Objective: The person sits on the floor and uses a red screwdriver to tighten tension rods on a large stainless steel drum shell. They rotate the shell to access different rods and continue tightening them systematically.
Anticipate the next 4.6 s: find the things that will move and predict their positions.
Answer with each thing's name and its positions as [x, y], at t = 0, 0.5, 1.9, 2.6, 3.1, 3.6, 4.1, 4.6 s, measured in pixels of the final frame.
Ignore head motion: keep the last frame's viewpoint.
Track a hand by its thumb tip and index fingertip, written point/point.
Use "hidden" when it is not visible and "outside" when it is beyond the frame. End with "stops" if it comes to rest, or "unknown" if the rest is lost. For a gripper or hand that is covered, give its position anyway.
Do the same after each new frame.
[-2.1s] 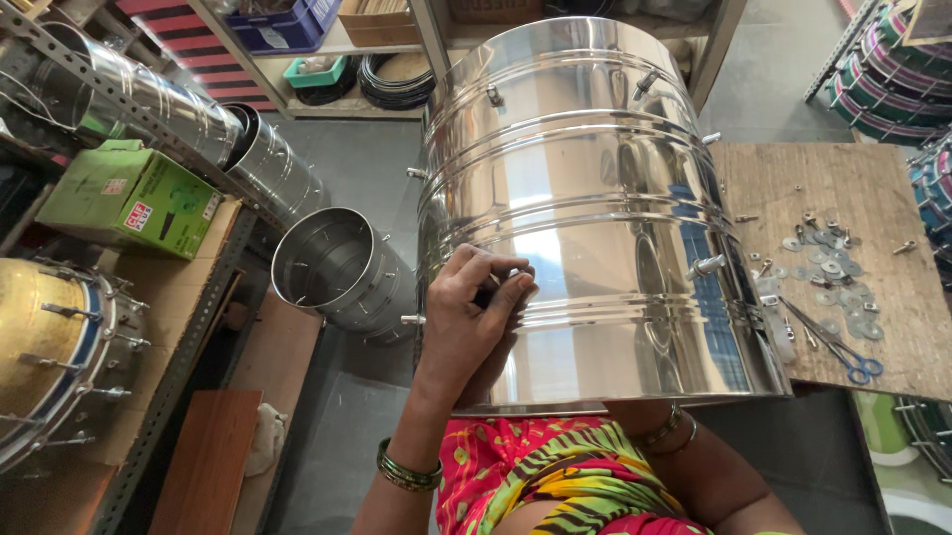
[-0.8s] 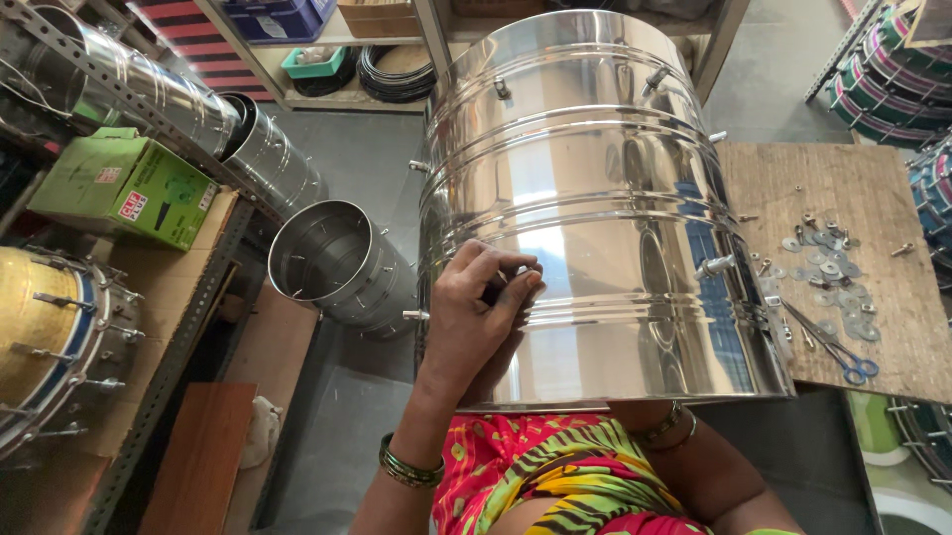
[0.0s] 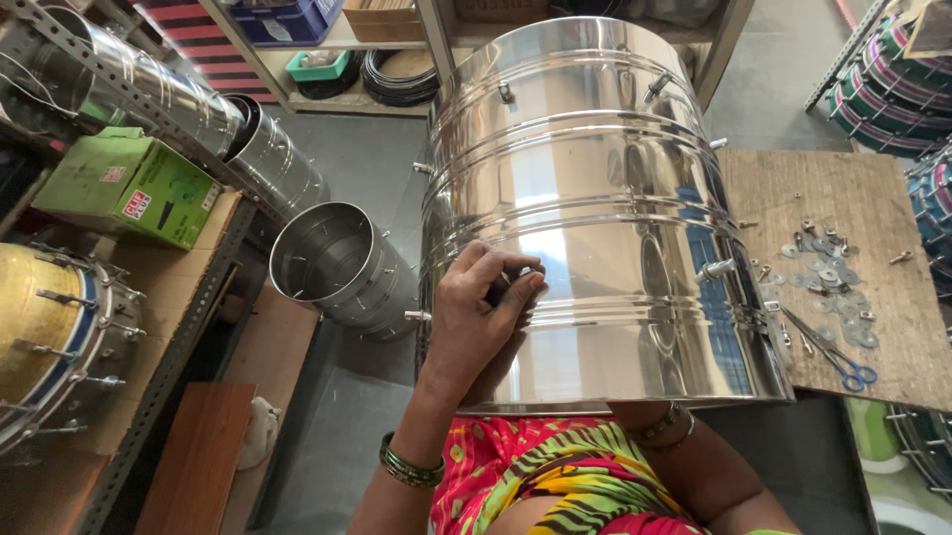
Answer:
large stainless steel drum shell: [585, 220] [585, 220] [580, 211] [578, 218] [574, 217] [580, 217] [566, 220] [549, 222]
left hand: [537, 279]/[532, 261] [536, 278]/[531, 262] [532, 272]/[522, 257] [531, 276]/[522, 263] [523, 272]/[508, 259] [528, 275]/[521, 264] [507, 355]/[484, 269] [441, 370]/[397, 316]
right hand: [588, 358]/[586, 337] [589, 359]/[587, 338] [592, 364]/[590, 345] [595, 366]/[593, 349] [600, 368]/[597, 351] [606, 371]/[604, 356] [619, 382]/[617, 366] [638, 414]/[635, 427]

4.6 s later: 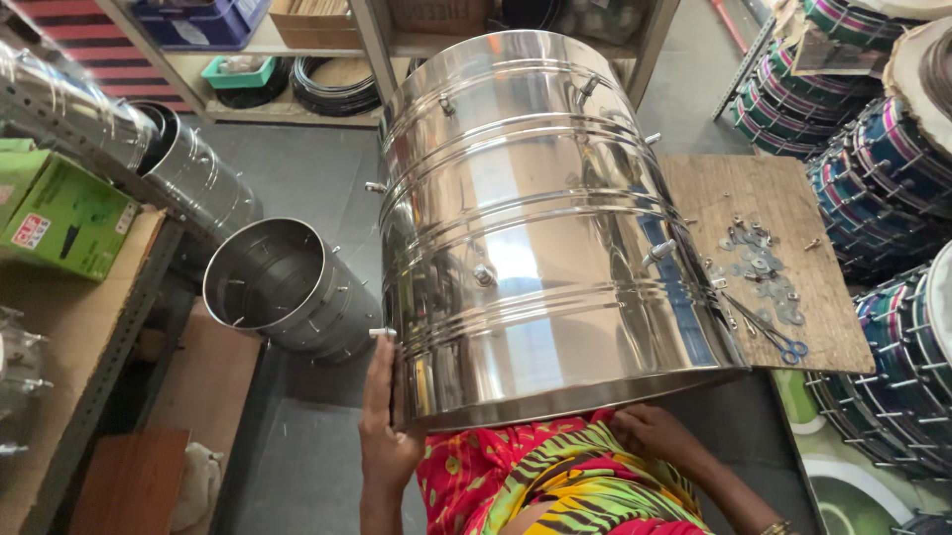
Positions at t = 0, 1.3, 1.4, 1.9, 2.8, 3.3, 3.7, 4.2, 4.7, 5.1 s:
large stainless steel drum shell: [538, 235] [546, 231] [546, 225] [554, 205] [545, 139] [517, 164] [534, 166] [539, 175] [542, 163] [564, 154]
left hand: [439, 395]/[387, 341] [429, 391]/[434, 386] [419, 379]/[426, 373] [391, 346]/[365, 303] [382, 152]/[356, 104] [367, 130]/[355, 89] [380, 118]/[376, 83] [387, 155]/[359, 111] [383, 153]/[347, 110] [592, 251]/[571, 190]
right hand: [616, 415]/[612, 428] [669, 358]/[672, 360] [686, 336]/[695, 346] [743, 297]/[747, 285] [639, 224]/[655, 219] [594, 222]/[633, 188] [592, 221]/[637, 221] [673, 171]/[681, 194] [670, 157]/[672, 191] [662, 209]/[665, 174]

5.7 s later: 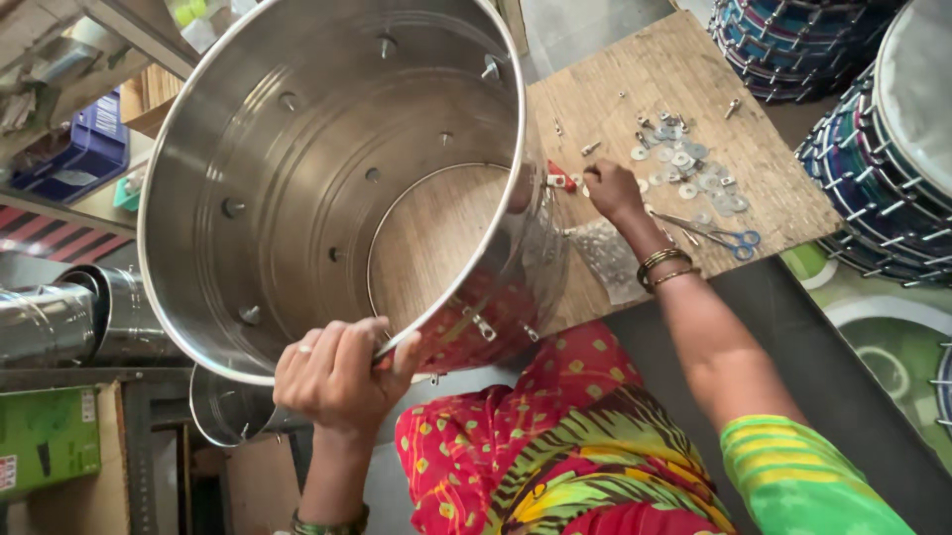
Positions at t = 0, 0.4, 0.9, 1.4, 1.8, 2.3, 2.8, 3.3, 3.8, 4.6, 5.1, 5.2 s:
large stainless steel drum shell: [357, 201] [378, 178] [371, 183] [349, 230] [356, 282] [350, 304] [349, 297] [351, 304] [381, 291] stops
red-handled screwdriver: [561, 177] [582, 174] [617, 170] [671, 163] [748, 296] [561, 399] [536, 325] [587, 315] [513, 394] [352, 453] [546, 339] [557, 328]
left hand: [417, 323]/[380, 333] [401, 328]/[395, 340] [389, 330]/[391, 348] [388, 338]/[372, 372] [403, 375]/[355, 390] [377, 386]/[326, 403] [380, 377]/[332, 393] [370, 393]/[326, 404] [466, 433]/[440, 405] [357, 476]/[351, 445] [472, 443]/[467, 419] [496, 439]/[493, 414]
right hand: [586, 173]/[588, 173] [581, 218]/[576, 200] [601, 204]/[599, 202] [705, 140]/[727, 124] [904, 260]/[902, 228] [622, 355]/[669, 315] [591, 276]/[591, 248] [619, 302]/[612, 289] [516, 405]/[512, 395] [350, 488]/[276, 499] [599, 261]/[594, 245] [605, 285]/[597, 276]

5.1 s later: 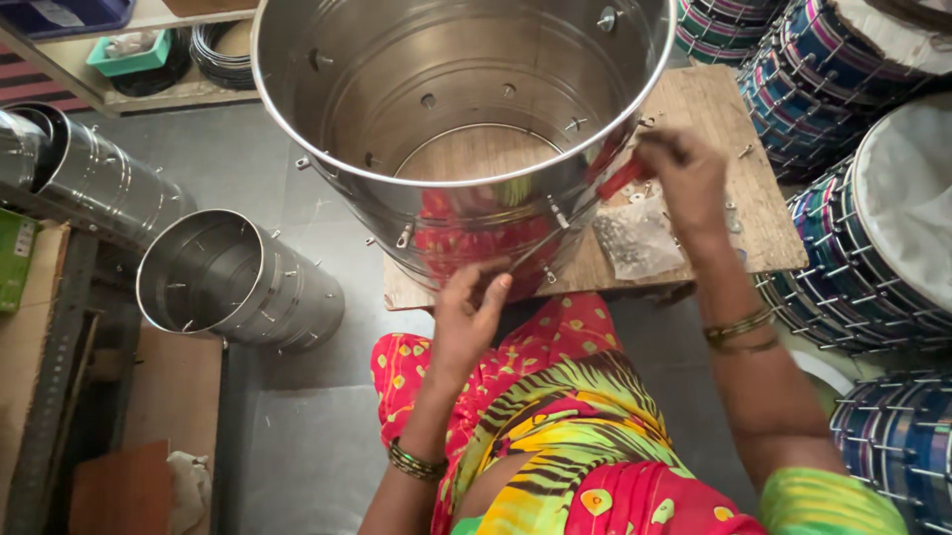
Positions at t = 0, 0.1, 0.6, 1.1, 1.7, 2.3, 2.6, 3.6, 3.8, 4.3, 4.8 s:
red-handled screwdriver: [588, 201] [581, 218] [561, 255] [545, 248] [527, 229] [563, 212] [566, 222] [553, 222] [558, 227] [542, 219] [570, 207]
left hand: [506, 278]/[503, 261] [519, 290]/[517, 273] [559, 280]/[551, 252] [541, 275]/[533, 260] [504, 244]/[479, 220] [521, 252]/[523, 234] [495, 271]/[495, 258] [526, 266]/[520, 251] [520, 265]/[517, 251] [531, 247]/[522, 220] [519, 263]/[512, 255]
right hand: [644, 146]/[642, 134] [632, 185]/[625, 179] [578, 249]/[568, 245] [579, 232]/[571, 221] [578, 226]/[576, 210] [528, 250]/[528, 245] [538, 259]/[536, 261] [542, 241]/[551, 234] [552, 240]/[552, 235] [547, 235]/[564, 209] [577, 203]/[566, 201]

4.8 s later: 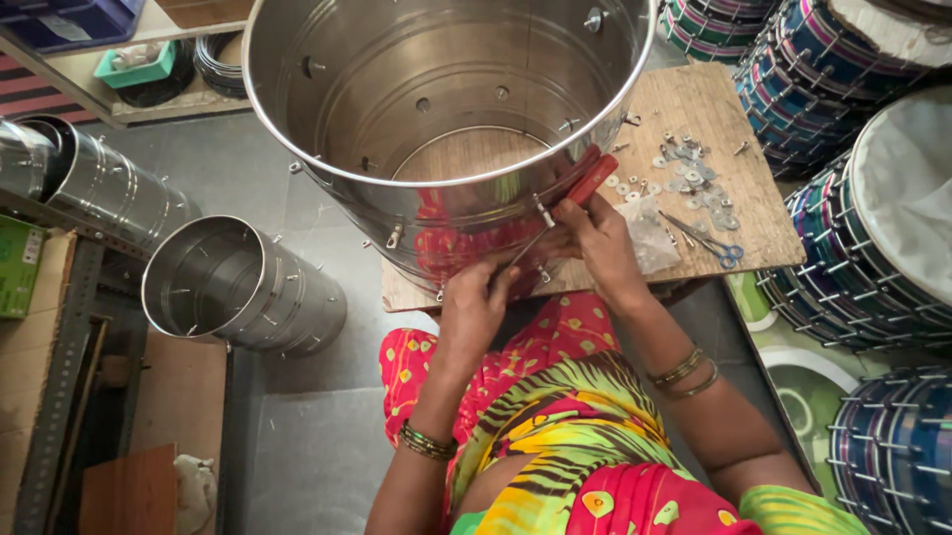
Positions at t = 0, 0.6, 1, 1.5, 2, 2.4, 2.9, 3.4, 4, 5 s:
large stainless steel drum shell: [452, 122] [452, 122] [452, 122] [452, 122] [452, 122] [452, 122] [452, 122] [452, 122] [451, 97] [439, 106]
red-handled screwdriver: [562, 210] [545, 228] [540, 243] [539, 237] [539, 227] [540, 231] [527, 232] [540, 214] [539, 208] [555, 215]
left hand: [513, 267]/[506, 259] [537, 215]/[517, 208] [528, 243]/[525, 228] [531, 272]/[521, 253] [518, 274]/[515, 260] [497, 272]/[490, 256] [509, 256]/[494, 231] [494, 182]/[492, 165] [536, 202]/[527, 203] [533, 214]/[518, 207]
right hand: [569, 205]/[559, 203] [561, 233]/[560, 222] [549, 247]/[555, 232] [541, 247]/[545, 241] [551, 248]/[553, 229] [534, 253]/[534, 224] [527, 245]/[546, 209] [539, 229]/[556, 212] [537, 222]/[559, 193] [574, 205]/[592, 173]

